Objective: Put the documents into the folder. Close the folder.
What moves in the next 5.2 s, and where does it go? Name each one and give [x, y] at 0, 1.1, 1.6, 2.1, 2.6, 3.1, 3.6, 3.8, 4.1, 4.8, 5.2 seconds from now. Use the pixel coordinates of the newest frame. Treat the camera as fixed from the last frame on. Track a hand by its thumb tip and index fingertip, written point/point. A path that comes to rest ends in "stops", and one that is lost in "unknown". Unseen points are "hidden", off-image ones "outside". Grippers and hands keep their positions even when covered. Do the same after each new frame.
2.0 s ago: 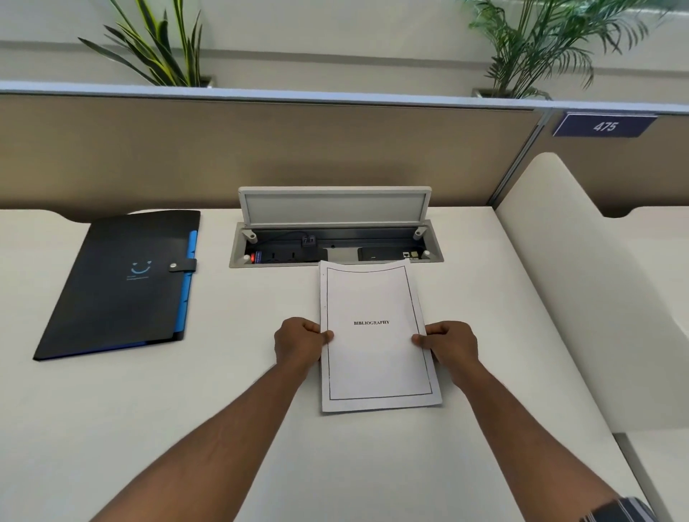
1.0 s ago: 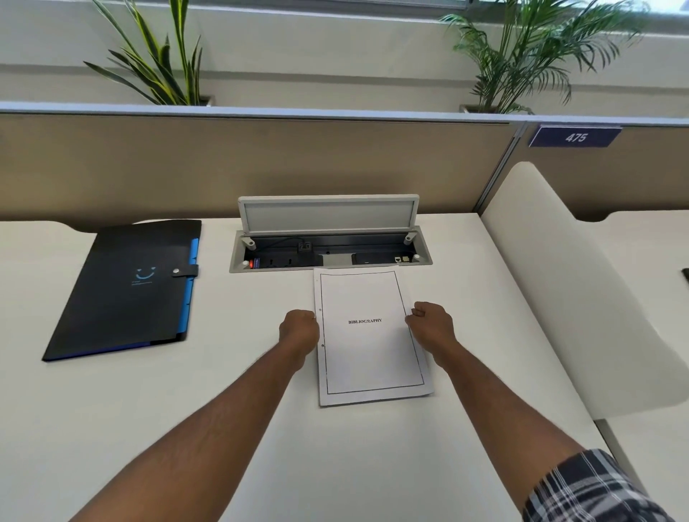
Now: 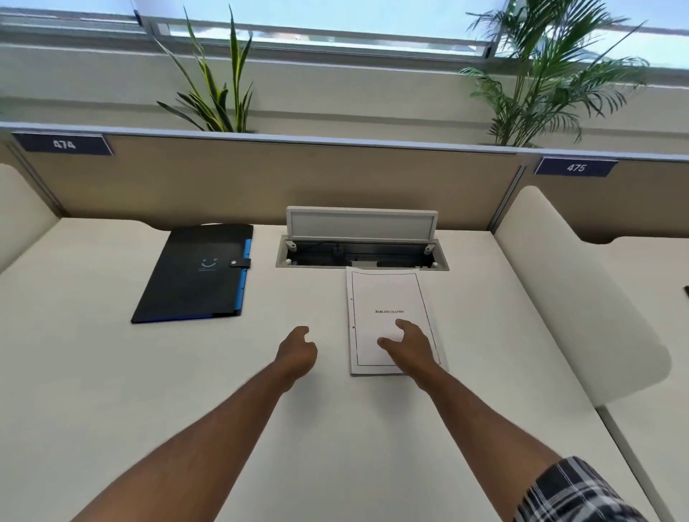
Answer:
black folder with blue smiley: [200, 270] [200, 270] [198, 271] [198, 275] [203, 312] [229, 364] [247, 403] stops
left hand: [308, 343]/[305, 327] [143, 304]/[130, 293] [163, 279]/[156, 270] [170, 272]/[158, 262] [172, 306]/[157, 295] [191, 359]/[176, 346] [211, 402]/[188, 390] [219, 404]/[195, 391] [263, 408]/[257, 371] [261, 411]/[259, 377] [262, 413]/[259, 378]
right hand: [381, 340]/[397, 321] [225, 309]/[250, 288] [224, 274]/[249, 259] [219, 274]/[245, 258] [223, 309]/[252, 288] [258, 356]/[282, 338] [291, 400]/[303, 376] [288, 395]/[306, 378] [275, 396]/[294, 393] [279, 393]/[294, 391] [300, 391]/[304, 397]

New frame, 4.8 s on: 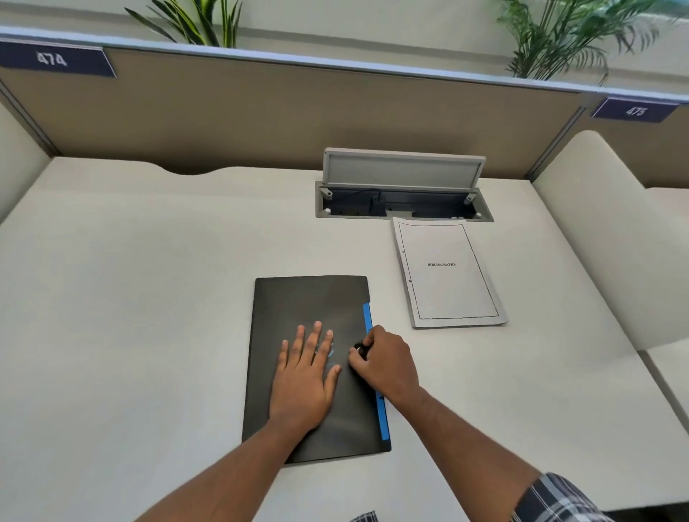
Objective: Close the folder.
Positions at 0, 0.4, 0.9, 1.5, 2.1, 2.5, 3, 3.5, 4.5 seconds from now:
stack of white documents: [444, 269] [444, 269] [444, 269] [444, 269] [443, 269] [446, 266] [472, 235] [466, 258] [441, 292]
left hand: [334, 366]/[326, 333] [335, 367]/[326, 334] [342, 362]/[330, 331] [415, 301]/[404, 274] [406, 298]/[405, 273] [404, 297]/[406, 269] [425, 236]/[432, 238] [424, 259]/[427, 259] [371, 356]/[377, 345]
right hand: [351, 348]/[365, 346] [372, 346]/[377, 351] [408, 351]/[414, 339] [483, 307]/[480, 299] [470, 272]/[484, 266] [477, 267]/[476, 266] [506, 251]/[514, 245] [485, 270]/[492, 270] [467, 313]/[466, 304]

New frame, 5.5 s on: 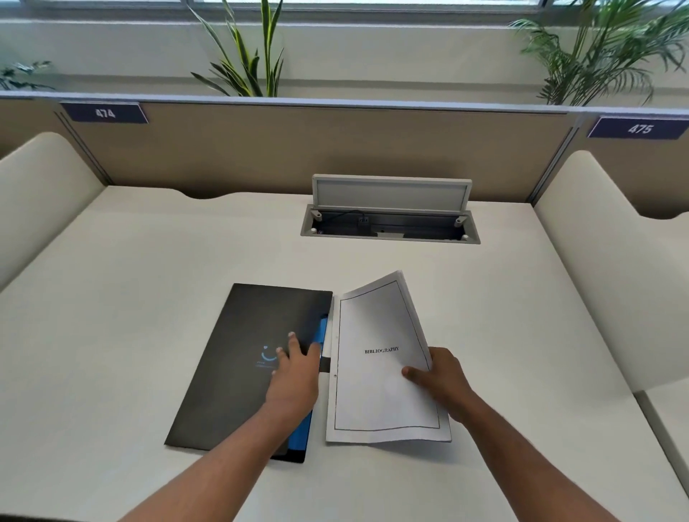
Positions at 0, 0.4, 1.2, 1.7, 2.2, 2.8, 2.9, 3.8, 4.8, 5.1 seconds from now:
stack of white documents: [381, 355] [381, 351] [362, 347] [331, 328] [324, 338] [334, 340] [335, 340] hidden hidden hidden
black folder with blue smiley: [261, 364] [257, 356] [266, 359] [270, 355] [296, 356] [303, 354] stops
left hand: [301, 377]/[312, 350] [307, 346]/[284, 322] [275, 348]/[295, 305] [271, 340]/[280, 305] [300, 341]/[307, 305] [315, 341]/[318, 305] [317, 341]/[319, 306] [353, 355]/[348, 333] [336, 374]/[339, 342] [334, 372]/[339, 341]
right hand: [406, 372]/[406, 365] [400, 374]/[403, 362] [386, 363]/[386, 350] [352, 339]/[358, 326] [312, 349]/[328, 339] [326, 343]/[343, 353] [343, 340]/[355, 352] [377, 341]/[380, 339] [364, 366]/[353, 337] [356, 365]/[351, 340]

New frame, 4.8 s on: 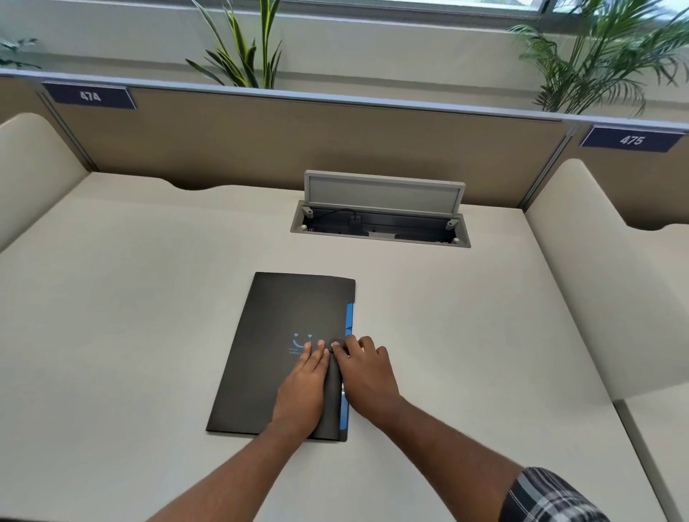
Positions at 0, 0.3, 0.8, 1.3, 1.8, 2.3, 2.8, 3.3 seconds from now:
black folder with blue smiley: [291, 350] [291, 351] [291, 350] [268, 338] [225, 285] [221, 234] [235, 224] [239, 227]
left hand: [320, 375]/[325, 342] [319, 372]/[325, 341] [253, 359]/[238, 342] [234, 342]/[220, 324] [191, 283]/[190, 276] [198, 234]/[192, 229] [212, 224]/[208, 219] [206, 234]/[198, 215]
right hand: [349, 367]/[339, 337] [341, 366]/[337, 341] [351, 357]/[367, 333] [329, 344]/[341, 323] [280, 297]/[280, 291] [263, 242]/[260, 231] [268, 230]/[274, 221] [266, 241]/[283, 226]

